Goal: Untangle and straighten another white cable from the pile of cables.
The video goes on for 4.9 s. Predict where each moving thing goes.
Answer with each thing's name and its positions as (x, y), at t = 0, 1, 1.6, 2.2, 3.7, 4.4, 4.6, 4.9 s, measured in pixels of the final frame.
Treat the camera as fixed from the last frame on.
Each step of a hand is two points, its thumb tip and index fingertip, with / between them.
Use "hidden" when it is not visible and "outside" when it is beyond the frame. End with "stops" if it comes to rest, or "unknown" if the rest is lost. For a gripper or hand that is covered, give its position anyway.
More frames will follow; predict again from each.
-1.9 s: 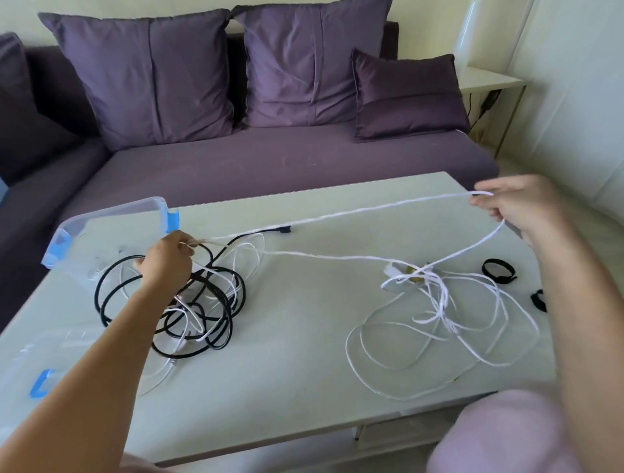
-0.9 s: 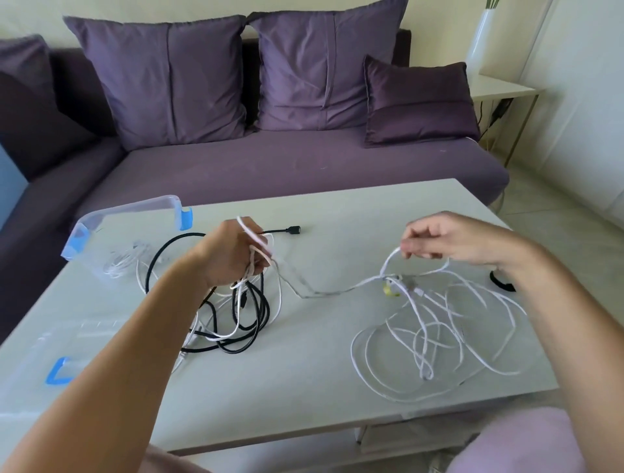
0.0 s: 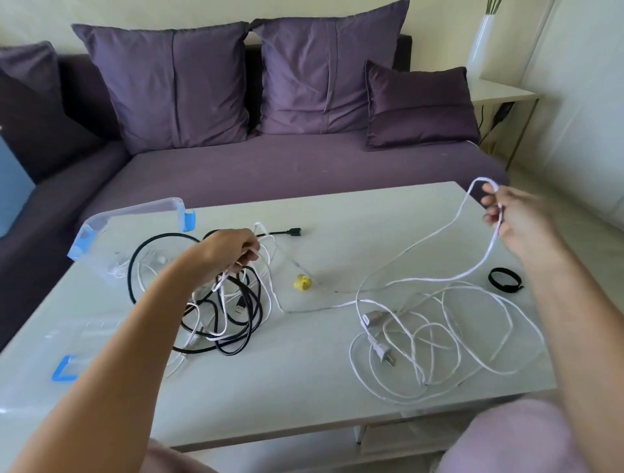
white extension cable: (424, 317) (394, 329) (403, 316) (401, 333) (436, 275) (446, 301) (444, 296) (437, 299)
tangle of black and white cables: (210, 297) (210, 290) (244, 304) (257, 304) (238, 305) (238, 301) (237, 301) (231, 302)
left hand: (255, 241)/(252, 257) (312, 248)/(302, 261) (293, 282)/(283, 282) (299, 257)/(291, 267) (204, 292)/(215, 301) (219, 291)/(232, 261) (228, 292)/(235, 267) (249, 291)/(246, 260)
right hand: (493, 196)/(479, 199) (332, 240)/(335, 249) (405, 230)/(406, 242) (314, 286)/(317, 292) (505, 88)/(500, 117) (479, 96)/(466, 108) (482, 107)/(487, 107) (453, 179)/(458, 166)

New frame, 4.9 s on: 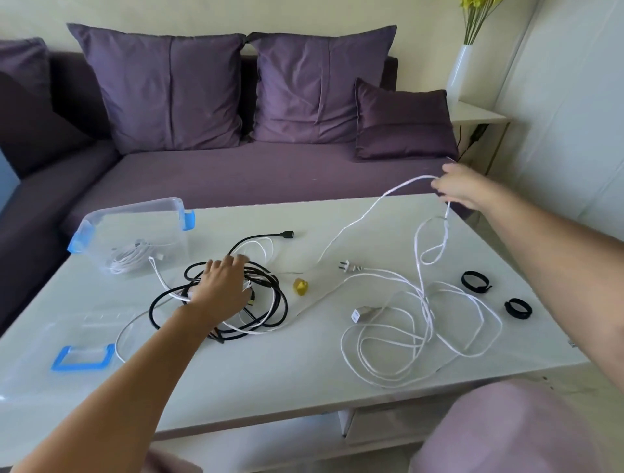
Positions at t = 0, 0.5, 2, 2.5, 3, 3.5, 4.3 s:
white extension cable: (419, 297) (409, 305) (413, 327) (431, 295) (391, 320) (409, 279) (377, 300)
tangle of black and white cables: (229, 297) (215, 297) (215, 297) (229, 296) (233, 294) (245, 293) (253, 290)
left hand: (248, 286)/(246, 258) (315, 331)/(319, 288) (332, 313)/(336, 313) (279, 253)/(275, 259) (285, 227)/(286, 233) (212, 264)/(207, 251) (279, 268)/(282, 261)
right hand: (434, 190)/(438, 179) (408, 276)/(420, 285) (368, 321)/(358, 306) (408, 192)/(401, 204) (315, 240)/(311, 234) (429, 176)/(413, 191) (305, 215)/(296, 221)

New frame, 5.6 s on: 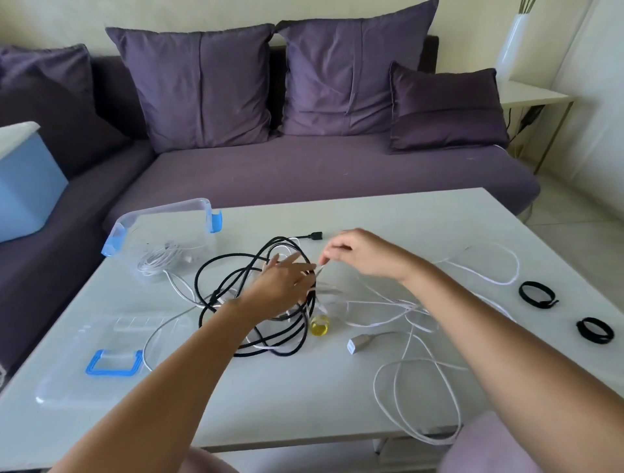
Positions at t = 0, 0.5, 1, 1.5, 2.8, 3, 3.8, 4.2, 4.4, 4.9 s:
white extension cable: (409, 317) (424, 307) (405, 308) (404, 295) (415, 272) (414, 274) (402, 316) (399, 313) (391, 312) (411, 271)
tangle of black and white cables: (258, 297) (264, 278) (258, 284) (255, 284) (245, 278) (244, 279) (263, 293) (249, 279) (245, 278) (235, 288)
yellow cable tie: (319, 327) (319, 327) (319, 327) (319, 327) (312, 325) (309, 366) (312, 371) stops
left hand: (313, 276)/(309, 290) (267, 296)/(250, 279) (275, 267)/(285, 264) (287, 286)/(278, 264) (210, 259)/(236, 240) (210, 260)/(234, 240) (263, 264)/(288, 260) (232, 246)/(243, 252) (212, 252)/(230, 251) (216, 260)/(218, 241)
right hand: (324, 254)/(322, 264) (504, 156)/(484, 149) (348, 246)/(345, 248) (429, 143)/(415, 154) (515, 125)/(501, 141) (510, 182)/(496, 188) (299, 285)/(319, 266) (302, 289)/(309, 277) (314, 222)/(323, 243) (444, 209)/(451, 215)

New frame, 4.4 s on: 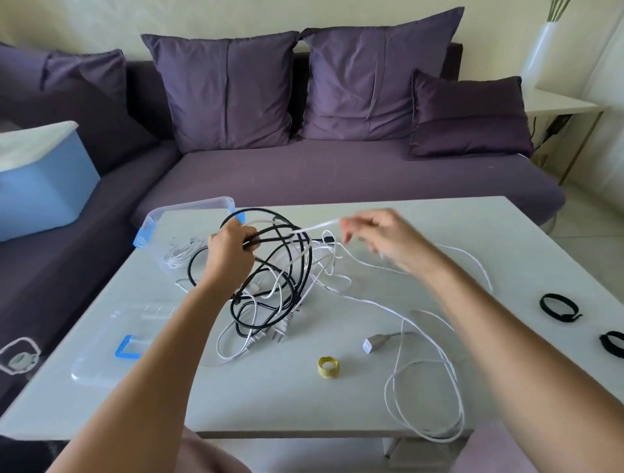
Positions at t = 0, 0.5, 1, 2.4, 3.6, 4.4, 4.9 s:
white extension cable: (409, 312) (428, 275) (416, 282) (447, 276) (429, 288) (454, 282) (453, 283)
tangle of black and white cables: (265, 275) (256, 282) (265, 283) (266, 270) (288, 282) (300, 288) (290, 291)
left hand: (237, 248)/(255, 247) (240, 255)/(243, 238) (257, 252)/(266, 242) (235, 232)/(224, 222) (244, 246)/(265, 247) (282, 254)/(299, 217) (277, 270)/(282, 261)
right hand: (337, 222)/(345, 242) (464, 216)/(471, 221) (352, 214)/(354, 233) (517, 194)/(492, 189) (409, 241)/(398, 237) (353, 268)/(353, 274) (374, 265)/(362, 257)

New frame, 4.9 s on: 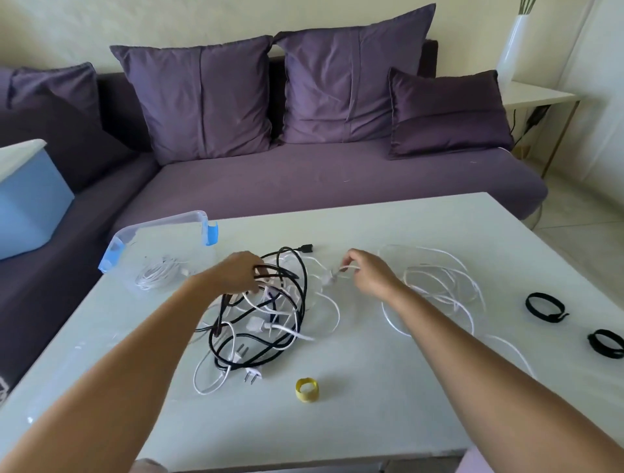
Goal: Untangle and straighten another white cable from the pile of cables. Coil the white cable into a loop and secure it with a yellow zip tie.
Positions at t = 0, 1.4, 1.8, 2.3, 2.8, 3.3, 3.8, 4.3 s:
white extension cable: (434, 288) (443, 278) (426, 260) (459, 276) (447, 276) (457, 282) (478, 290) (464, 290)
tangle of black and white cables: (258, 312) (176, 284) (185, 298) (172, 311) stops
left hand: (250, 286)/(255, 276) (140, 242)/(155, 225) (135, 260)/(140, 258) (208, 265)/(199, 235) (275, 299)/(283, 285) (317, 277)/(322, 294) unknown
right hand: (353, 274)/(341, 266) (233, 276)/(238, 281) (435, 140)/(422, 149) (372, 227)/(372, 211) (331, 312)/(320, 309) (323, 281)/(331, 282) (366, 252)/(361, 256) (314, 285)/(321, 290)

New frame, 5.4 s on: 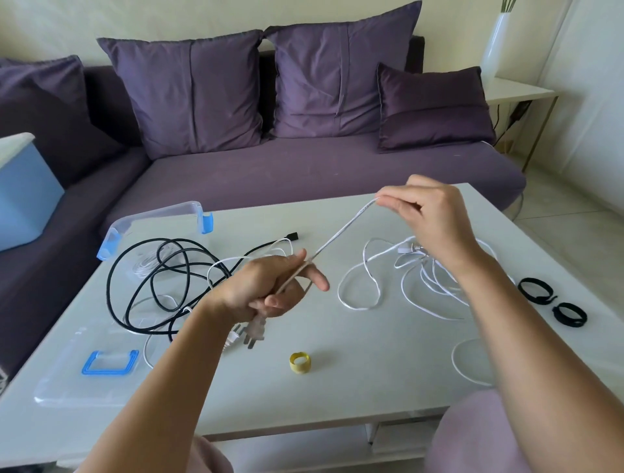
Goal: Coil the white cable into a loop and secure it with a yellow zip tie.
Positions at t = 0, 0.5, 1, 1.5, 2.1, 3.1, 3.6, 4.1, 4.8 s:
white extension cable: (424, 268) (447, 269) (440, 269) (448, 269) (444, 271) (443, 271) (453, 268) (429, 265) (380, 289)
left hand: (305, 249)/(321, 282) (223, 217)/(242, 196) (188, 230)/(200, 216) (190, 234)/(199, 232) (283, 254)/(290, 303) (176, 231)/(186, 215) (264, 266)/(266, 291) (254, 261)/(223, 288) (299, 255)/(294, 282)
right hand: (381, 194)/(378, 192) (340, 250)/(338, 252) (281, 305)/(282, 309) (302, 292)/(304, 294) (340, 226)/(338, 228) (312, 293)/(296, 294) (354, 238)/(336, 243) (451, 217)/(422, 208) (314, 255)/(304, 258)

